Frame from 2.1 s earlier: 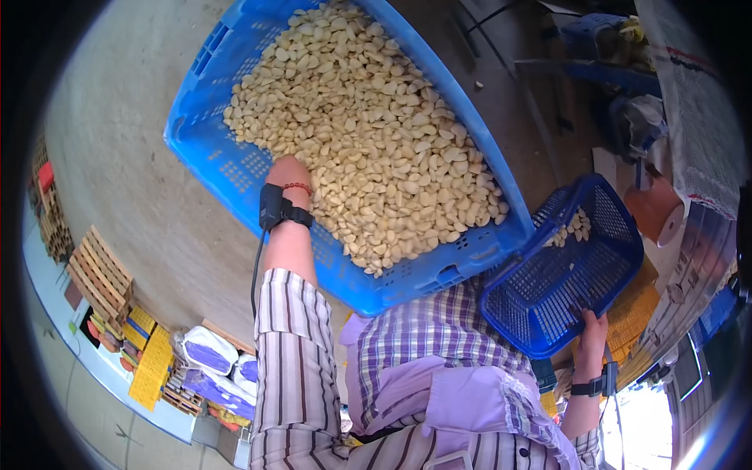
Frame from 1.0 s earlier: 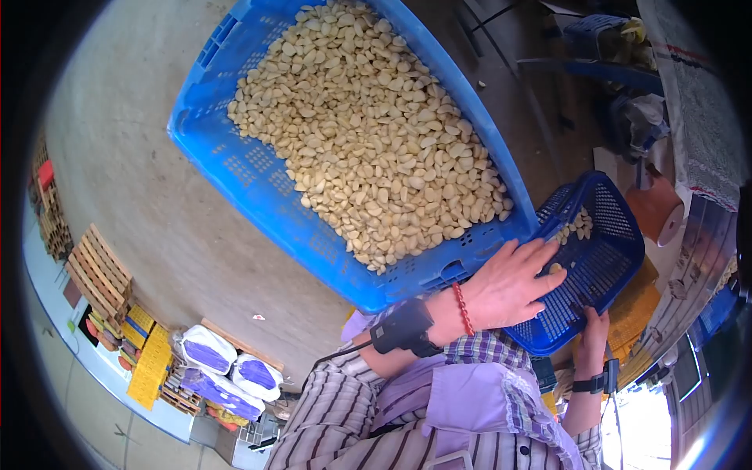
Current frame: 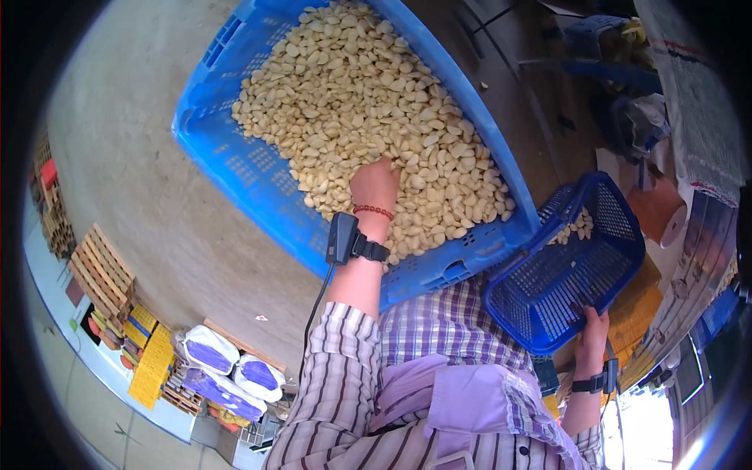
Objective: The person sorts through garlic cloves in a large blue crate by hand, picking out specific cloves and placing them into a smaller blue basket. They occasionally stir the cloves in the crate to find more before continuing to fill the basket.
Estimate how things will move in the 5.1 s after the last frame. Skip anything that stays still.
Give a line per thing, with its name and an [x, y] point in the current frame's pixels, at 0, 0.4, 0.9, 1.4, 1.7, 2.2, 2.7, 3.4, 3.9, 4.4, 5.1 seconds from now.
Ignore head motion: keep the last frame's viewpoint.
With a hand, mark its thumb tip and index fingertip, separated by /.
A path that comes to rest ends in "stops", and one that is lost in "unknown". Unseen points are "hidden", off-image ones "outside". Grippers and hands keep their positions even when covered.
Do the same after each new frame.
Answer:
left hand: [394, 170]/[386, 164] [407, 181]/[397, 174] [541, 275]/[563, 235] [385, 66]/[368, 68] [372, 81]/[369, 82] [360, 119]/[353, 107] [343, 106]/[347, 111] [356, 107]/[360, 106] [396, 103]/[392, 100] [543, 217]/[539, 198] [333, 112]/[320, 112]

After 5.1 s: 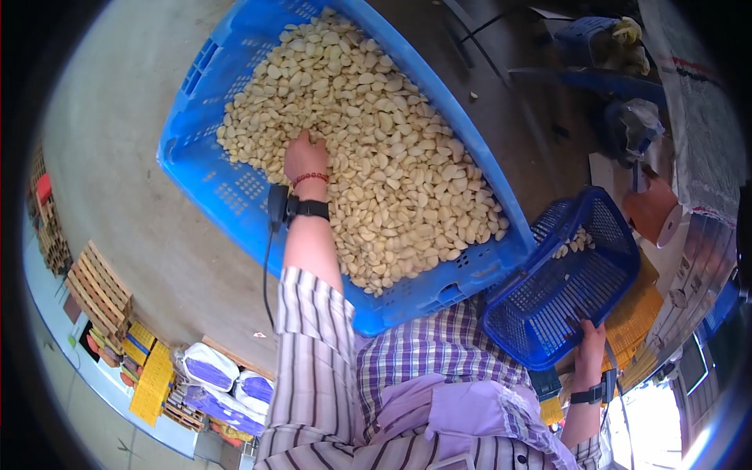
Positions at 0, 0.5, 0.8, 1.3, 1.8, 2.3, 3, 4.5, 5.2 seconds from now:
left hand: [319, 134]/[305, 134] [495, 231]/[500, 208] [293, 136]/[278, 132] [351, 99]/[342, 89] [271, 115]/[259, 115] [329, 143]/[329, 147] [270, 119]/[261, 122] [331, 116]/[318, 123] [550, 323]/[562, 298]

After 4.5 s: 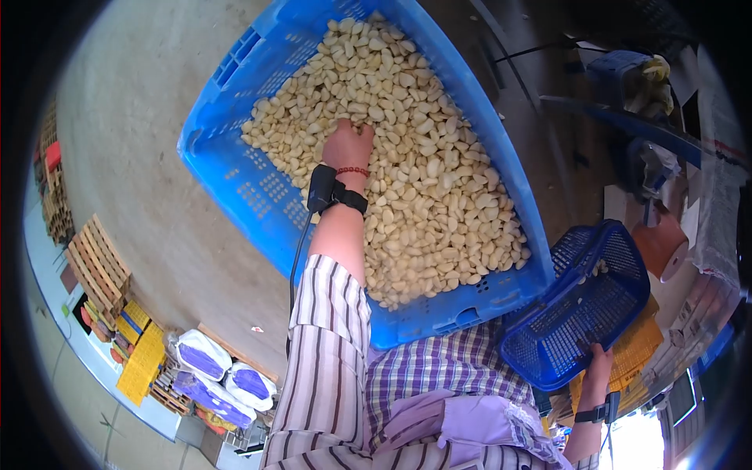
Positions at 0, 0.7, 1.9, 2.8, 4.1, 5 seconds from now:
left hand: [367, 126]/[353, 131] [563, 355]/[577, 333] [375, 200]/[370, 197] [309, 181]/[301, 183] [370, 188]/[362, 176] [388, 213]/[382, 207]

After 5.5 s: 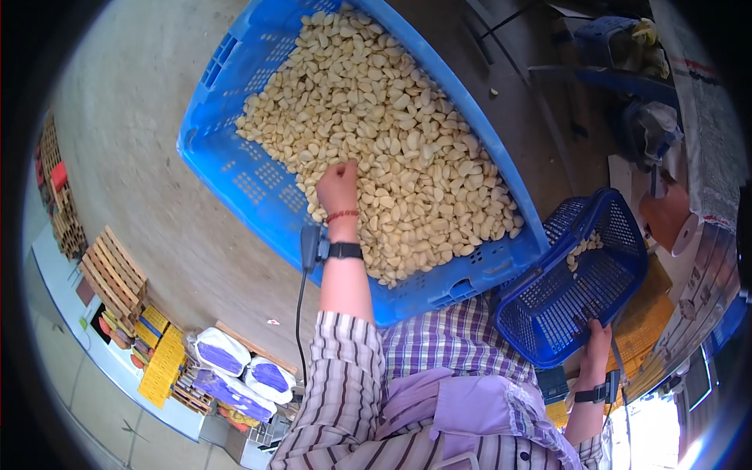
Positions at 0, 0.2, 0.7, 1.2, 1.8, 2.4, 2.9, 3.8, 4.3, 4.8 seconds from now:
few peeled garlic cloves: hidden hidden [339, 169] [363, 179] [402, 197] hidden hidden hidden hidden hidden
left hand: [351, 159]/[348, 166] [362, 154]/[350, 158] [312, 149]/[325, 160] [365, 145]/[357, 145] [401, 161]/[405, 179] [306, 131]/[301, 127] [323, 182]/[321, 181] [388, 81]/[383, 80] [305, 104]/[295, 106] [334, 110]/[326, 114]

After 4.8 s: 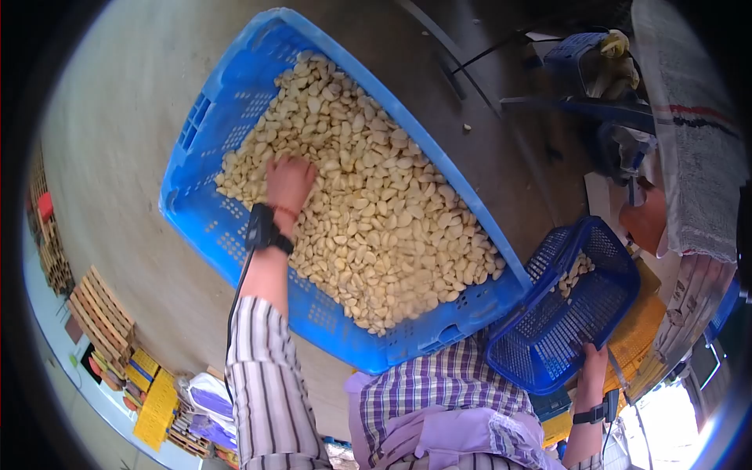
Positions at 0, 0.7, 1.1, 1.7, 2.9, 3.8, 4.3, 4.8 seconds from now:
left hand: [312, 167]/[304, 170] [442, 253]/[444, 244] [326, 167]/[311, 164] [326, 165]/[319, 167] [561, 336]/[573, 313] [453, 262]/[443, 246] [328, 186]/[321, 178] [383, 225]/[373, 209]

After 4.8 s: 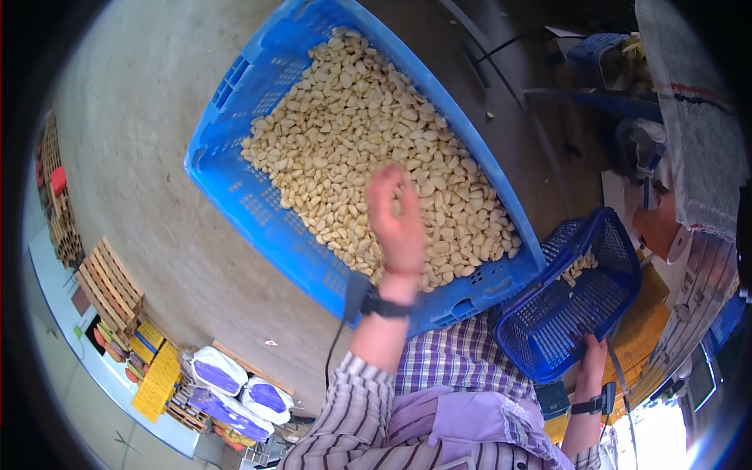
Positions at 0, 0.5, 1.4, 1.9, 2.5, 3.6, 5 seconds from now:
left hand: [408, 186]/[400, 170] [365, 132]/[364, 125] [381, 155]/[380, 152] [391, 152]/[391, 152] [403, 134]/[406, 144] [483, 266]/[484, 239] [364, 184]/[358, 178]

